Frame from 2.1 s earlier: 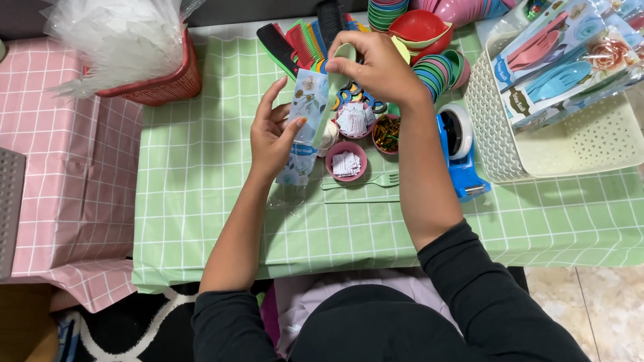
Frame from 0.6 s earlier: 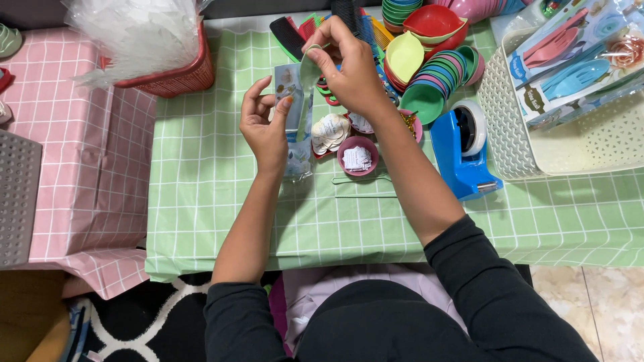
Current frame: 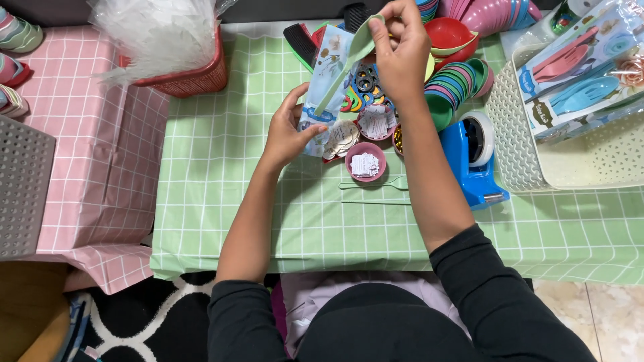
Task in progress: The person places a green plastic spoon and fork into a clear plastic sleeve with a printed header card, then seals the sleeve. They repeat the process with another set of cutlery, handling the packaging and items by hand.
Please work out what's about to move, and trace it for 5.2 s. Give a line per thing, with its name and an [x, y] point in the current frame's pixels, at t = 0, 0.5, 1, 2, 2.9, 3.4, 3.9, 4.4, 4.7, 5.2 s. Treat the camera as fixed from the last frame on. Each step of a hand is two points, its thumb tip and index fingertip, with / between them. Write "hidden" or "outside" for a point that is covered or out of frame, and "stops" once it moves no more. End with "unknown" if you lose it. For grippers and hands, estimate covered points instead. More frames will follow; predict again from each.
clear plastic sleeve with blue printed card: [324, 93] [331, 86] [328, 90] [304, 80] [266, 86] [252, 116] [260, 117] [270, 116] [276, 120] [283, 118]
green plastic spoon: [345, 68] [358, 59] [352, 64] [312, 90] [272, 79] [256, 111] [266, 113] [279, 114] [283, 116] [291, 118]
green plastic fork: [374, 185] [374, 185] [374, 185] [374, 185] [374, 185] [374, 185] [373, 185] [378, 149] [353, 67] [302, 21]
left hand: [328, 128]/[311, 85] [329, 125]/[312, 85] [329, 126]/[319, 91] [317, 112]/[299, 92] [278, 101]/[240, 68] [264, 133]/[223, 96] [274, 135]/[234, 95] [283, 140]/[249, 98] [282, 145]/[255, 102] [284, 149]/[262, 107]
right hand: [372, 19]/[379, 19] [387, 13]/[392, 9] [368, 26]/[371, 30] [352, 67]/[347, 37] [370, 183]/[353, 163] [390, 180]/[384, 172] [401, 188]/[399, 174] [410, 152]/[412, 141] [388, 31]/[383, 29] outside

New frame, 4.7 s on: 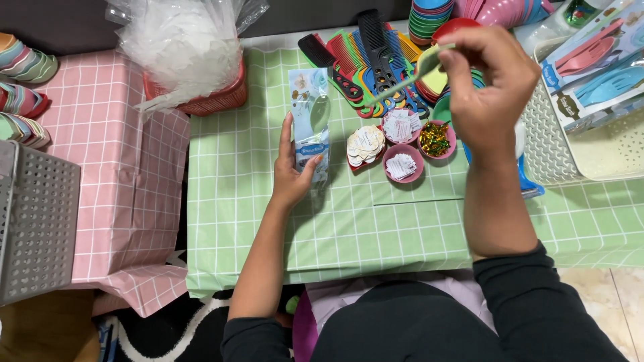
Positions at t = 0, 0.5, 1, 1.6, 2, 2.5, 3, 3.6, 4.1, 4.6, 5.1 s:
clear plastic sleeve with blue printed card: [311, 133] [310, 127] [313, 128] [308, 122] [312, 117] [297, 132] [332, 152] [357, 141] stops
green plastic spoon: [318, 129] [319, 127] [320, 129] [317, 121] [320, 117] [305, 123] [334, 146] [351, 133] stops
green plastic fork: [408, 80] [347, 37] [338, 64] [316, 100] [313, 111] [301, 130] [328, 150] [358, 134] stops
red dish of cream paper tags: [365, 146] [365, 146] [365, 146] [365, 146] [365, 146] [365, 146] [365, 146] [371, 145] [358, 159] stops
pink bowl of gold twist ties: [436, 140] [436, 140] [436, 140] [436, 140] [436, 140] [436, 140] [436, 140] [436, 140] [444, 147] [445, 153] [442, 155]
left hand: [317, 157]/[290, 116] [318, 160]/[297, 121] [320, 161]/[300, 122] [319, 157]/[294, 118] [319, 157]/[296, 116] [306, 148]/[277, 112] [325, 167]/[306, 134] [370, 173]/[381, 117] [364, 182]/[366, 127] [349, 81]/[325, 64] [354, 74]/[340, 54]
right hand: [445, 43]/[441, 42] outside/[391, 14] [357, 9]/[352, 8] [319, 66]/[317, 62] [309, 86]/[312, 84] [334, 71]/[328, 63] [404, 191]/[398, 189] [436, 195]/[430, 194] [445, 169]/[437, 164] [442, 176]/[440, 163] [376, 71]/[386, 44]

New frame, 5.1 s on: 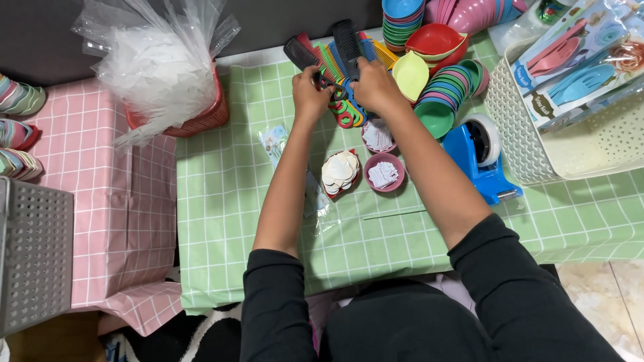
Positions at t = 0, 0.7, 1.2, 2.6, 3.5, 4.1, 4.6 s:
bunch of colorful combs: [337, 68] [346, 53] [343, 68] [358, 66] [334, 78] stops
stack of small round bowls with green top: [450, 94] [450, 94] [450, 94] [450, 94] [447, 97] [458, 95] [474, 71]
stack of leaf-shaped dishes with yellow top: [411, 76] [411, 76] [411, 76] [411, 76] [416, 65] [414, 70] [414, 70]
left hand: [332, 87]/[318, 68] [340, 69]/[354, 53] [348, 66]/[320, 53] [375, 85]/[357, 44] [423, 106]/[446, 66] [438, 88]/[451, 72] [451, 65]/[460, 46]
right hand: [350, 85]/[359, 58] [356, 88]/[365, 54] [358, 78]/[359, 67] [418, 58]/[410, 37] [474, 74]/[461, 60] [479, 67]/[469, 69] [484, 46]/[476, 54]

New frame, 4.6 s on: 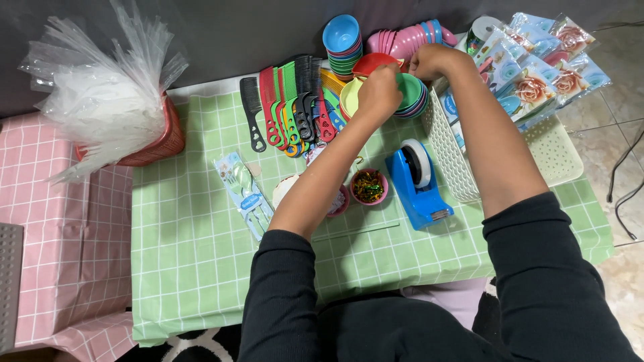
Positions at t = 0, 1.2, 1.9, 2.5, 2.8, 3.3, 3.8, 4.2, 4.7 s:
stack of small round bowls with green top: [411, 97] [416, 78] [436, 83] [440, 83] [433, 79] [434, 70] [430, 68] [426, 61] [429, 62]
white basket of packaged cutlery: [508, 133] [497, 137] [509, 152] stops
left hand: [390, 92]/[397, 75] [396, 70]/[409, 46] [423, 67]/[443, 48] [446, 113]/[452, 66] [429, 101]/[445, 66] [431, 90]/[454, 61] [421, 94]/[450, 68] [414, 83]/[444, 60] [416, 87]/[446, 56]
right hand: [419, 74]/[414, 81] [494, 200]/[485, 197] [508, 220]/[498, 219] [507, 220]/[498, 219] [509, 220]/[497, 219] [496, 217]/[496, 218] stops

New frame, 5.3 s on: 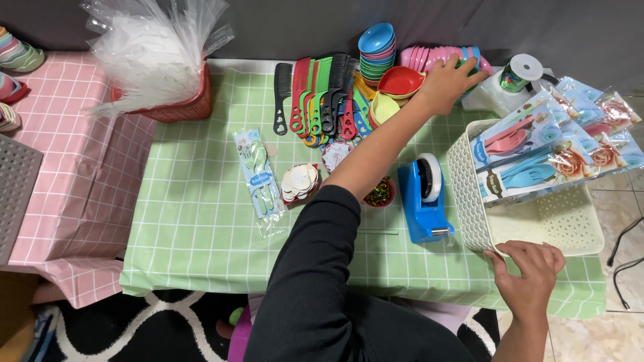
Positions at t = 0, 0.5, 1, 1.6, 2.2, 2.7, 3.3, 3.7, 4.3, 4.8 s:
stack of small round bowls with green top: [467, 85] [468, 86] [466, 88] [461, 85] [458, 90] [475, 82] [472, 83] [469, 84] [445, 89] [445, 88]
white basket of packaged cutlery: [524, 187] [519, 166] [515, 162] stops
left hand: [444, 102]/[486, 70] [462, 101]/[484, 66] [441, 96]/[488, 69] [447, 101]/[467, 75] [428, 97]/[474, 62] [437, 109]/[470, 78] [458, 109]/[467, 75] [459, 110]/[464, 69] [440, 116]/[446, 50] [440, 113]/[440, 55]
right hand: [487, 249]/[497, 249] [484, 224]/[490, 230] [483, 220]/[489, 225] [478, 219]/[487, 225] [480, 221]/[489, 224] [480, 220]/[490, 224] [481, 229]/[489, 221] [486, 140]/[486, 126] [433, 106]/[451, 59] [437, 90]/[450, 71]

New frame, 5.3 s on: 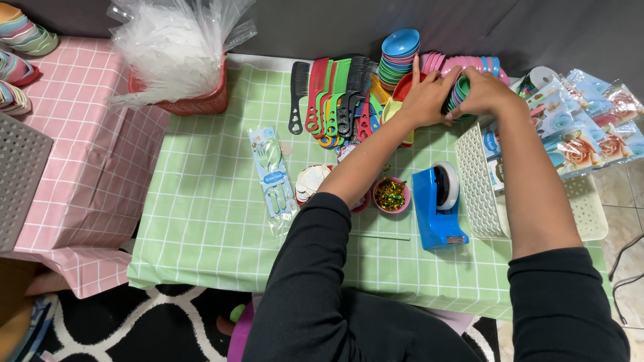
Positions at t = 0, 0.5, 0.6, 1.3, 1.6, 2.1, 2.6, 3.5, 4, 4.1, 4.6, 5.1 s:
stack of small round bowls with green top: [459, 96] [456, 96] [456, 96] [459, 106] [457, 110] [463, 100] stops
stack of leaf-shaped dishes with red top: [402, 87] [402, 87] [402, 87] [422, 93] [421, 95] [413, 94] [412, 93] [416, 94] [413, 93] [412, 96] [416, 93] [423, 90]
stack of leaf-shaped dishes with yellow top: [392, 114] [392, 114] [392, 114] [392, 114] [392, 114] [393, 134] [387, 137] [392, 140] stops
left hand: [455, 123]/[459, 66] [453, 123]/[457, 67] [454, 123]/[458, 67] [415, 108]/[405, 89] [411, 106]/[406, 77] [373, 124]/[382, 105] [390, 117]/[381, 102] [409, 108]/[401, 97] [417, 117]/[404, 96] [414, 113]/[406, 93] [417, 116]/[410, 73] [413, 109]/[410, 84]
right hand: [448, 121]/[464, 73] [453, 114]/[466, 75] [453, 116]/[465, 80] [453, 117]/[463, 62] [452, 99]/[447, 79] [433, 107]/[428, 107] [422, 113]/[422, 119] [446, 89]/[443, 87] [426, 107]/[419, 108] [426, 102]/[419, 100] [424, 109]/[416, 105] [424, 113]/[417, 108]

